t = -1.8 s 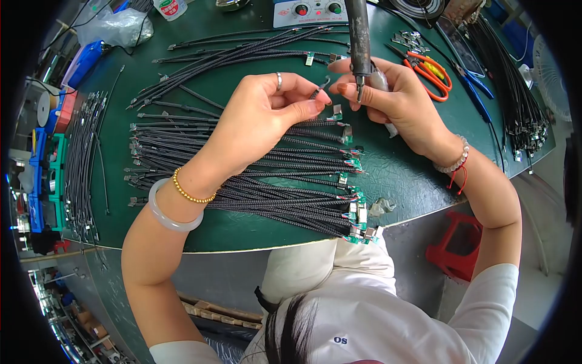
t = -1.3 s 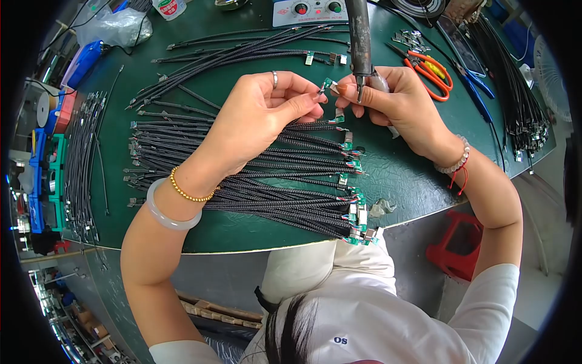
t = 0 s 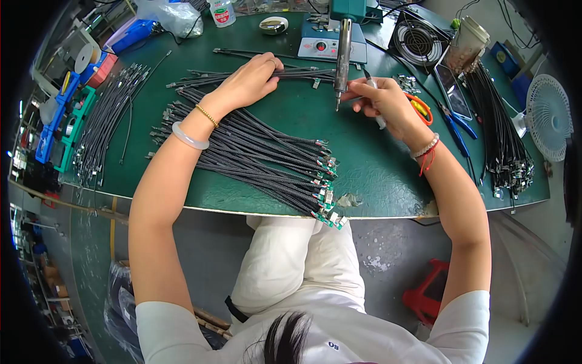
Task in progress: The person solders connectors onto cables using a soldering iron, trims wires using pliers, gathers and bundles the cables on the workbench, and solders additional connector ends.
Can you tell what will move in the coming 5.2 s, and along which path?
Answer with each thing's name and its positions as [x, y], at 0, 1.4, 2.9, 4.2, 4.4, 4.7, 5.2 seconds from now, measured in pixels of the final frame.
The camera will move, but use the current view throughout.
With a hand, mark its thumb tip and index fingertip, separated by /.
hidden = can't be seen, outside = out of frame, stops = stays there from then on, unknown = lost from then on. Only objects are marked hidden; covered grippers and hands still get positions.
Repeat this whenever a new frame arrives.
craft knife with white wrapped handle: [374, 96] [367, 119] [372, 116] [369, 121] [369, 119] [369, 118] [373, 114]
bunch of black braided cables: [259, 76] [258, 84] [283, 100] [276, 95] [278, 97] stops
left hand: [276, 80]/[277, 67] [296, 95]/[297, 83] [306, 111]/[305, 110] [303, 102]/[300, 104] [304, 106]/[302, 107] [304, 102]/[303, 102] [309, 114]/[302, 107]
right hand: [352, 85]/[345, 91] [343, 95]/[333, 89] [343, 101]/[338, 89] [337, 108]/[333, 110] [339, 103]/[334, 105] [338, 105]/[334, 106] [342, 94]/[336, 94]

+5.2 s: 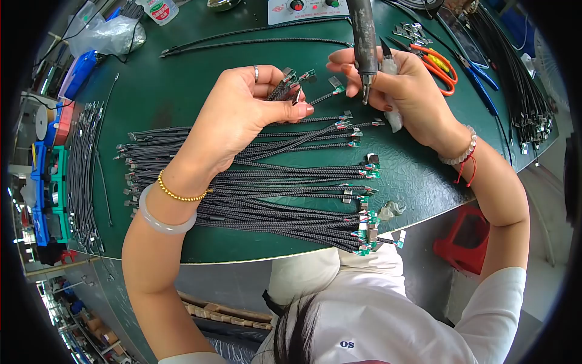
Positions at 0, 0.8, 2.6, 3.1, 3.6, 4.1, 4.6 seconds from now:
craft knife with white wrapped handle: [390, 82] [413, 85] [413, 85] [413, 85] [413, 85] [401, 52] [386, 69]
bunch of black braided cables: [259, 105] [251, 111] hidden hidden [249, 113] [250, 110] [261, 108]
left hand: [310, 108]/[296, 98] [294, 108]/[294, 102] unknown
right hand: [351, 67]/[340, 66] [489, 70]/[478, 25] unknown

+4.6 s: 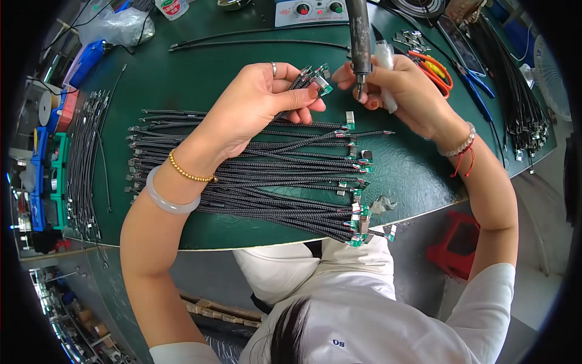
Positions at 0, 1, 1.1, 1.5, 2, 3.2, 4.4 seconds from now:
craft knife with white wrapped handle: [387, 73] [379, 76] [379, 79] [380, 77] [379, 84] [380, 75] [379, 73]
left hand: [318, 92]/[315, 91] [313, 89]/[305, 85] [309, 85]/[301, 82] [315, 98]/[305, 91] [311, 86]/[296, 84] [313, 101]/[310, 94] [313, 96]/[315, 98]
right hand: [357, 61]/[344, 74] [341, 88]/[330, 85] [339, 88]/[326, 80] [344, 81]/[332, 81] [342, 90]/[337, 93] [342, 85]/[339, 89] [345, 84]/[341, 85]

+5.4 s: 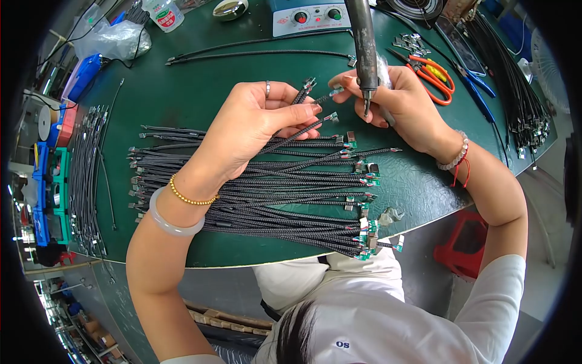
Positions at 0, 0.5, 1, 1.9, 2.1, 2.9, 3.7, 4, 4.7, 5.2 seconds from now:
craft knife with white wrapped handle: [385, 84] [385, 83] [385, 86] [383, 83] [383, 85] [384, 90] [376, 106] [375, 95] [371, 113] [372, 113]
left hand: [314, 105]/[315, 112] [317, 114]/[314, 115] [313, 104]/[311, 109] [317, 121]/[303, 111] [318, 122]/[304, 110] [319, 119]/[315, 115] [317, 108]/[315, 110] [321, 111]/[317, 110] [314, 113]/[311, 104] [314, 114]/[315, 103]
right hand: [348, 84]/[338, 86] [348, 89]/[339, 87] [351, 97]/[340, 97] [349, 102]/[336, 92] [347, 108]/[335, 90] [351, 104]/[339, 95] [366, 108]/[364, 108] [357, 99]/[353, 114] [362, 120]/[367, 111] [361, 119]/[368, 113]

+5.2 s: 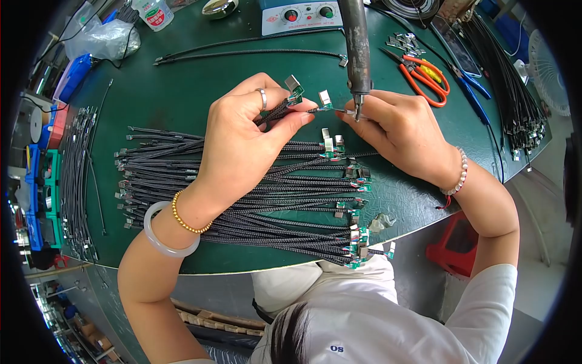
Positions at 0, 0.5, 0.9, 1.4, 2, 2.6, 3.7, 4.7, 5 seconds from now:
craft knife with white wrapped handle: [364, 116] [365, 115] [366, 109] [378, 102] [388, 111] [396, 109] [386, 112] [398, 115] [396, 114]
bunch of black braided cables: [261, 120] [261, 120] [260, 119] [261, 125] [269, 142] [269, 146] stops
left hand: [303, 117]/[304, 105] [303, 116]/[302, 108] [304, 116]/[305, 104] [305, 117]/[300, 113] [311, 132]/[328, 117] [315, 132]/[336, 118] [303, 132]/[334, 114] [312, 136]/[342, 117] [313, 137]/[342, 118]
right hand: [352, 122]/[360, 115] [353, 123]/[363, 117] [352, 116]/[366, 115] [352, 116]/[342, 122] [366, 130]/[359, 128] [373, 130]/[366, 130] [363, 131]/[357, 129] [370, 129]/[366, 133] [370, 130]/[364, 133]

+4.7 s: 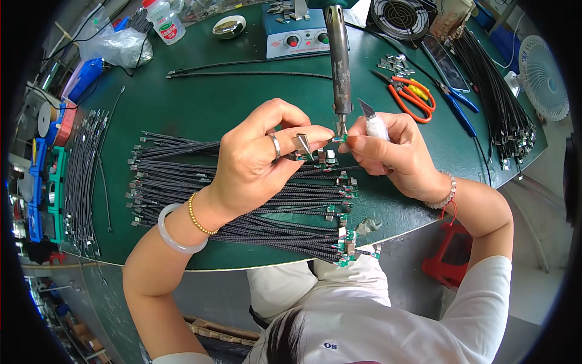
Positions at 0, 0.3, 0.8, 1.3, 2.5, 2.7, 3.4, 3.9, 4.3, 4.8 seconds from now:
craft knife with white wrapped handle: [376, 129] [375, 128] [366, 123] [361, 110] [362, 114] [362, 115] [361, 114] [359, 131] stops
bunch of black braided cables: [267, 157] [268, 157] [270, 151] [273, 146] [268, 136] [269, 135] [270, 136] stops
left hand: [305, 148]/[329, 132] [306, 149]/[329, 133] [306, 142]/[322, 129] [307, 140]/[311, 130] [306, 130]/[298, 121] [307, 128]/[298, 119] [306, 128]/[300, 122] [300, 131]/[300, 125] stops
right hand: [352, 142]/[350, 146] [352, 142]/[349, 145] [347, 137]/[344, 139] [338, 122]/[326, 121] [333, 124]/[328, 120] [334, 129]/[330, 128] [335, 125]/[329, 126] [348, 136]/[349, 129] [347, 138]/[352, 131] [347, 134]/[350, 126]

